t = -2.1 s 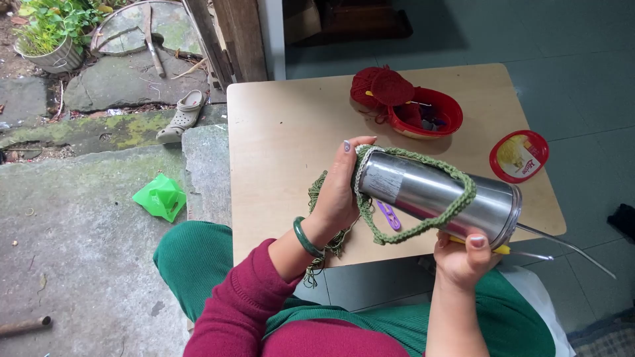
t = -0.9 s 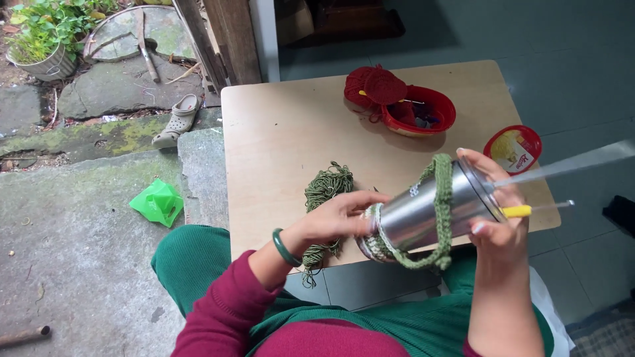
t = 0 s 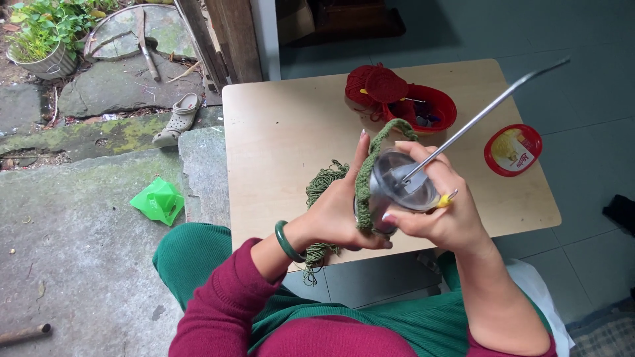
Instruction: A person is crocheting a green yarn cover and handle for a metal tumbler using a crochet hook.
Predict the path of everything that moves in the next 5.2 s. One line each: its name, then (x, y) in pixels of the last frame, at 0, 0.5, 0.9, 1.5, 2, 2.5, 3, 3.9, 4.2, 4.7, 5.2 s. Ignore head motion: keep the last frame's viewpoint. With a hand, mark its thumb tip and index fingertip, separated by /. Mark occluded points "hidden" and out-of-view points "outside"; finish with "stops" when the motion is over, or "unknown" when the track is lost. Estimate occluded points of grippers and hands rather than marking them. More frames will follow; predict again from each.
steel tumbler with lid and straw: (395, 190) (377, 209) (342, 189) (341, 206) (386, 214) (379, 233) (375, 216) (393, 222) (384, 221) (377, 231) (371, 238)
green and white crocheted cup holder with handle: (364, 203) (370, 209) (341, 209) (332, 227) (372, 235) (377, 257) (379, 227) (397, 232) (386, 223) (381, 222) (376, 234)
yellow-handled crochet hook: (446, 199) (437, 184) (429, 171) (408, 168) (408, 170) stops
left hand: (391, 251)/(364, 133) (389, 240)/(367, 124) (341, 221)/(327, 119) (319, 219)/(322, 125) (384, 264)/(361, 160) (391, 242)/(369, 190) (338, 180)/(360, 138) (377, 220)/(369, 207) (365, 194)/(378, 178) (348, 182)/(359, 182) (373, 258)/(374, 167)
right hand: (386, 219)/(400, 144) (377, 204)/(382, 147) (418, 171)/(434, 164) (401, 176)/(412, 156) (397, 257)/(454, 176) (403, 251)/(418, 216) (366, 242)/(422, 178) (378, 244)/(431, 199) (369, 229)/(415, 195) (379, 252)/(440, 164) (360, 255)/(402, 192)

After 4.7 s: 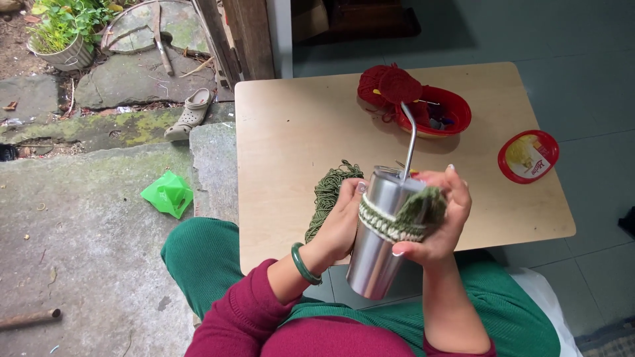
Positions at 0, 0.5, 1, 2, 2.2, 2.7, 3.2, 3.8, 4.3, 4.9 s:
steel tumbler with lid and straw: (385, 233) (379, 241) (368, 233) (379, 244) (373, 248) (379, 231) (370, 253) (378, 229) (385, 227) (376, 234)
green and white crocheted cup holder with handle: (389, 224) (384, 237) (376, 215) (392, 239) (390, 230) (389, 228) (378, 244) (383, 247) (387, 237) (381, 242)
left hand: (357, 183)/(368, 183) (380, 261)/(384, 169) (354, 192)/(379, 157) (383, 257)/(382, 188) (384, 246)/(384, 190) (373, 210)/(391, 155) (367, 218)/(380, 191) (369, 256)/(378, 185) (350, 208)/(386, 163) (367, 249)/(378, 178)
right hand: (386, 255)/(452, 169) (367, 257)/(412, 195) (400, 263)/(394, 173) (379, 268)/(409, 210) (380, 262)/(406, 204) (383, 271)/(426, 183) (386, 272)/(409, 214) (363, 267)/(408, 218) (377, 268)/(424, 206) (368, 273)/(405, 219)

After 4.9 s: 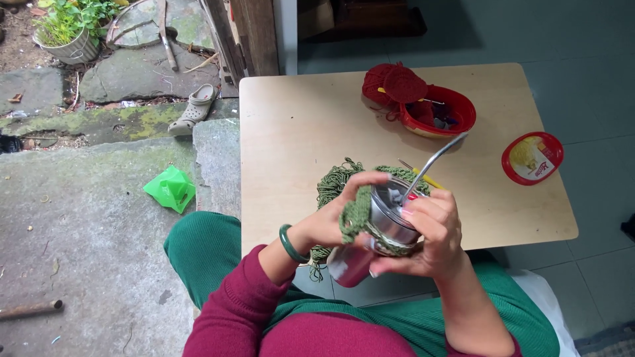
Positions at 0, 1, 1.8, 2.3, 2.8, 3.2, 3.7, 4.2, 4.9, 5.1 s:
steel tumbler with lid and straw: (377, 233) (375, 228) (365, 216) (377, 186) (458, 117) (446, 102) (418, 144) (416, 204) (433, 210) (434, 211)
green and white crocheted cup holder with handle: (382, 241) (342, 230) (340, 215) (351, 188) (443, 135) (429, 118) (410, 154) (403, 227) (410, 249) (419, 246)
left hand: (368, 247)/(380, 177) (359, 269)/(364, 158) (356, 247)/(373, 158) (372, 214)/(377, 133) (366, 176)/(361, 124) (435, 174)/(391, 90) (429, 189)/(386, 87) (403, 246)/(405, 150) (416, 278)/(407, 180) (414, 264)/(419, 177)
right hand: (368, 272)/(406, 218) (430, 190)/(393, 171) (449, 176)/(442, 115) (436, 159)/(420, 101) (573, 5)/(562, 5) outside (486, 193)/(599, 80) (415, 257)/(482, 202) (431, 264)/(478, 212) (431, 273)/(476, 221)

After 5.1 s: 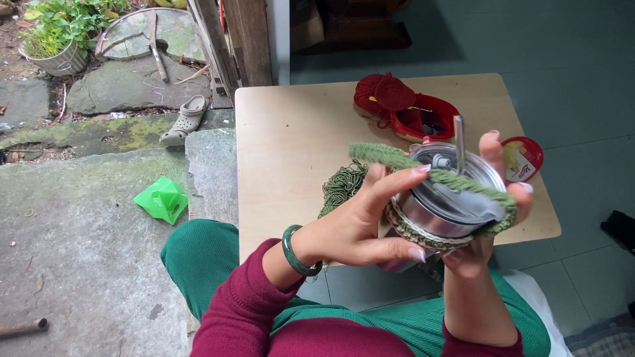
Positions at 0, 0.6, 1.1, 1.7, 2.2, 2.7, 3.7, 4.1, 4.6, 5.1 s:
steel tumbler with lid and straw: (435, 203) (415, 222) (406, 226) (381, 229) (396, 219) (372, 221) (362, 222) (365, 216) (342, 206) (365, 217)
green and white crocheted cup holder with handle: (422, 236) (412, 246) (410, 247) (386, 233) (396, 236) (375, 221) (359, 230) (370, 229) (330, 224) (345, 230)
left hand: (416, 255)/(419, 172) (405, 265)/(409, 192) (378, 210)/(408, 156) (350, 181)/(395, 158) (394, 207)/(404, 162) (362, 161)/(395, 167) (325, 182)/(379, 139) (354, 218)/(359, 163) (296, 234)/(360, 143) (346, 243)/(375, 187)
right hand: (434, 261)/(474, 209) (428, 277)/(474, 212) (386, 280)/(440, 219) (385, 281)/(425, 205) (374, 258)/(421, 206) (371, 267)/(417, 192) (374, 267)/(415, 189) (387, 253)/(405, 194) (419, 207)/(438, 227) (434, 148)/(425, 161)

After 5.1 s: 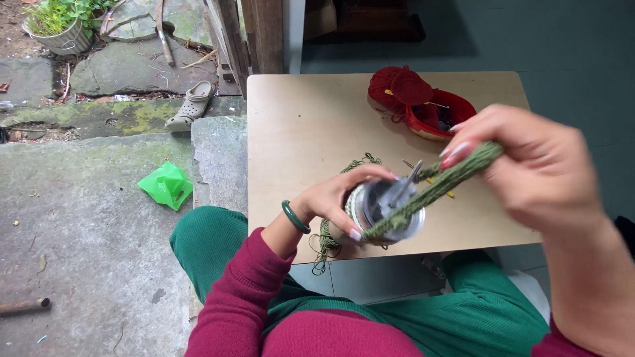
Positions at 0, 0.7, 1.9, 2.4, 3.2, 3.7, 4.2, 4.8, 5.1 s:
steel tumbler with lid and straw: (382, 210) (382, 191) hidden hidden (414, 148) (478, 156) (491, 172) (490, 156) (475, 178)
green and white crocheted cup holder with handle: (361, 223) (366, 201) hidden hidden (415, 134) (465, 170) (480, 175) (486, 158) (472, 180)
left hand: (359, 236)/(392, 181) (369, 218)/(398, 153) (350, 165)/(354, 157) (386, 170)/(387, 141) (417, 173)/(407, 118) (446, 203)/(443, 131) (457, 225)/(455, 153) (471, 214)/(454, 143) (461, 173)/(445, 105)
right hand: (461, 143)/(450, 156) (480, 109)/(481, 43) unknown

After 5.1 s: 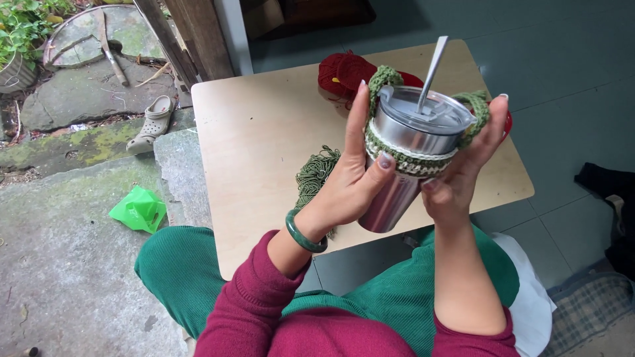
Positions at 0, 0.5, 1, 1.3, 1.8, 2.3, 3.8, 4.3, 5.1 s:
steel tumbler with lid and straw: (409, 159) (402, 200) (392, 212) (389, 212) (379, 192) (378, 229) (369, 220) (372, 220) (349, 210)
green and white crocheted cup holder with handle: (407, 162) (402, 192) (395, 204) (394, 208) (381, 208) (398, 231) (379, 215) (386, 210) (356, 200)
left hand: (389, 158)/(365, 90) (394, 221)/(397, 130) (393, 211)/(382, 160) (386, 212)/(377, 166) (366, 201)/(374, 142) (389, 226)/(399, 174) (383, 225)/(378, 175) (354, 172)/(384, 137) (329, 167)/(368, 144)
right hand: (426, 180)/(502, 102) (411, 216)/(466, 123) (410, 229)/(438, 170) (405, 233)/(429, 175) (381, 237)/(444, 155) (380, 266)/(423, 207) (372, 240)/(404, 202) (380, 255)/(416, 186) (375, 258)/(448, 172)

